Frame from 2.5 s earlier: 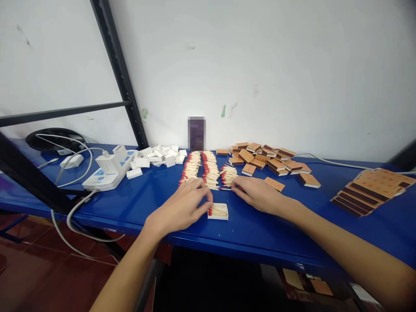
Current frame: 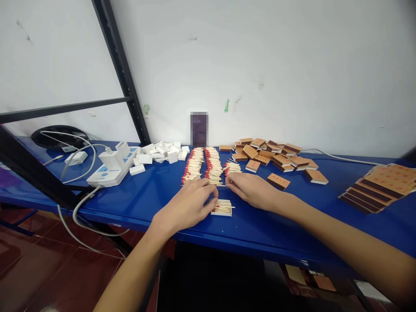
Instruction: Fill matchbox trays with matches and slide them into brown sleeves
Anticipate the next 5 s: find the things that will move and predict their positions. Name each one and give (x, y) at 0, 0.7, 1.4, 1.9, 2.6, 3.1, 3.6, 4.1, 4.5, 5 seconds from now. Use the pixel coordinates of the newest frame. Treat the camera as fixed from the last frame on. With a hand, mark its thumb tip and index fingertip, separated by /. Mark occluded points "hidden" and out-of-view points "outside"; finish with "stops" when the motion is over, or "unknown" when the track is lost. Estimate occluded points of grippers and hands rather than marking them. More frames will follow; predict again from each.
red-tipped match: hidden hidden hidden hidden hidden hidden (237, 186) (237, 187) (225, 202) hidden
left hand: (218, 201)/(217, 203) (221, 216)/(216, 206) (198, 190)/(197, 188) (186, 185)/(185, 190) (189, 186)/(188, 186) (186, 183)/(185, 185) (203, 191)/(200, 196) (189, 187)/(188, 189) (186, 186)/(185, 190) (186, 183)/(184, 188)
right hand: (228, 185)/(231, 190) (231, 204)/(232, 207) (232, 200)/(235, 203) (230, 204)/(236, 209) (239, 181)/(242, 186) (237, 187)/(239, 193) (242, 182)/(242, 183) (244, 184)/(246, 190) (234, 200)/(237, 206) (221, 207)/(214, 210)

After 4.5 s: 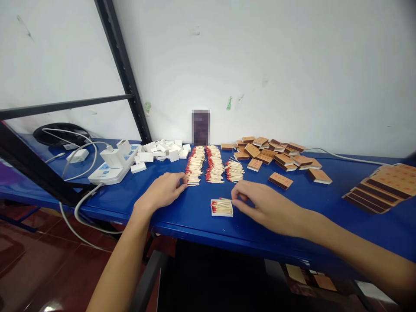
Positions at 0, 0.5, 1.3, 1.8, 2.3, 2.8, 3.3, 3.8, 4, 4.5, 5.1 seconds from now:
red-tipped match: hidden hidden hidden hidden hidden (234, 186) (225, 195) hidden hidden hidden hidden
left hand: (187, 184)/(185, 188) (187, 181)/(185, 186) (216, 194)/(214, 201) (211, 194)/(209, 199) (187, 183)/(185, 185) (191, 184)/(189, 189) (197, 183)/(196, 185) (187, 181)/(187, 186) (188, 181)/(186, 185) (205, 191)/(204, 197) (198, 188)/(198, 188)
right hand: (235, 199)/(238, 204) (222, 206)/(215, 208) (246, 183)/(244, 185) (245, 185)/(248, 190) (236, 190)/(240, 196) (240, 184)/(244, 191) (234, 195)/(238, 201) (241, 180)/(241, 183) (239, 181)/(240, 185) (239, 180)/(240, 185) (237, 187)/(241, 193)

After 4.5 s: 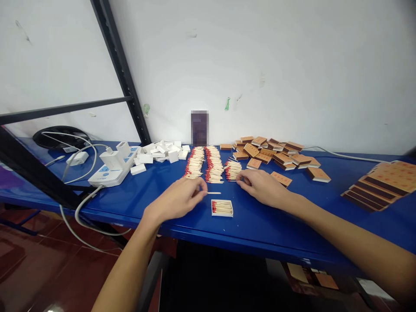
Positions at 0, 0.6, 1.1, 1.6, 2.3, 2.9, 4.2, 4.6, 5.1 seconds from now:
left hand: (205, 192)/(204, 197) (198, 188)/(198, 189) (187, 183)/(187, 186) (187, 182)/(186, 186) (202, 192)/(198, 191) (189, 182)/(188, 188) (189, 182)/(190, 185) (196, 185)/(195, 190) (221, 205)/(218, 197)
right hand: (239, 180)/(240, 185) (237, 187)/(241, 193) (231, 197)/(235, 203) (227, 193)/(228, 195) (224, 182)/(224, 186) (230, 197)/(235, 202) (224, 182)/(224, 184) stops

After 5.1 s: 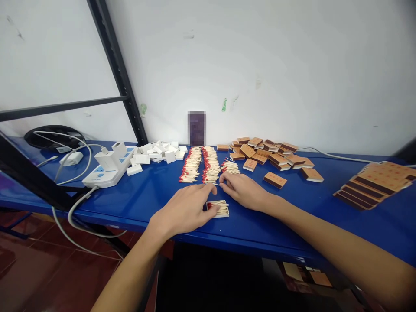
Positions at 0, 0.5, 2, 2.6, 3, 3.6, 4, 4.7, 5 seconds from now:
brown matchbox sleeve: (275, 180) (275, 180) (237, 218) (235, 213) (226, 213) (236, 213) (382, 194) (347, 197) (343, 196)
left hand: (218, 206)/(215, 198) (218, 219)/(212, 207) (216, 219)/(223, 206) (214, 218)/(220, 213) (216, 220)/(223, 203) (216, 223)/(219, 194) (216, 213)/(217, 203) stops
right hand: (222, 183)/(223, 187) (223, 204)/(225, 209) (240, 224)/(240, 218) (239, 218)/(240, 213) (227, 220)/(227, 214) (239, 223)/(234, 217) (383, 201)/(386, 193) (344, 201)/(342, 201) (342, 201)/(342, 200)

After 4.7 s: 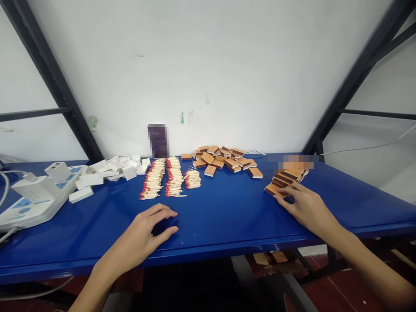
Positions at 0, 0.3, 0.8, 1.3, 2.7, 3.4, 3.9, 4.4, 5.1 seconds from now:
red-tipped match: hidden hidden hidden hidden (149, 202) (157, 207) hidden hidden hidden
left hand: (175, 227)/(179, 217) (176, 227)/(180, 218) (172, 221)/(176, 214) (132, 177)/(131, 169) (137, 204)/(145, 200) (153, 206)/(153, 210) (145, 200)/(145, 202) (149, 199)/(149, 204) (179, 219)/(180, 211)
right hand: (276, 193)/(276, 193) (275, 193)/(276, 193) (271, 191)/(271, 188) (218, 174)/(211, 165) (187, 196)/(188, 201) (184, 224)/(180, 213) (186, 201)/(184, 202) (189, 197)/(187, 201) (184, 198)/(181, 198)

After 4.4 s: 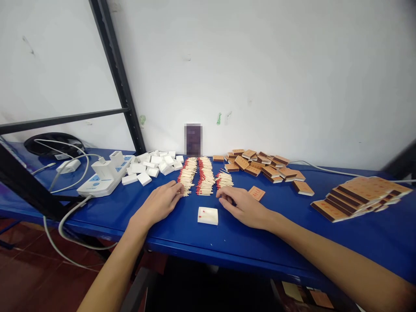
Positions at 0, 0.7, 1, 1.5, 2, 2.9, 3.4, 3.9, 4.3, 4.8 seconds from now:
white matchbox tray: (208, 216) (208, 216) (204, 216) (200, 225) (202, 219) stops
red-tipped match: hidden hidden hidden hidden (206, 198) (205, 199) (201, 209) hidden hidden hidden
left hand: (183, 192)/(182, 196) (211, 217)/(211, 210) (205, 226)/(208, 215) (202, 237)/(209, 218) (186, 197)/(188, 194) (195, 206)/(196, 208) (178, 195)/(178, 196) (179, 195)/(177, 199) (179, 195)/(177, 199) (197, 203)/(197, 207)
right hand: (221, 198)/(219, 201) (215, 197)/(212, 197) (210, 196)/(210, 199) (211, 196)/(211, 198) (214, 196)/(214, 198) (211, 199)/(211, 200) (208, 209)/(212, 213) (214, 195)/(213, 196) stops

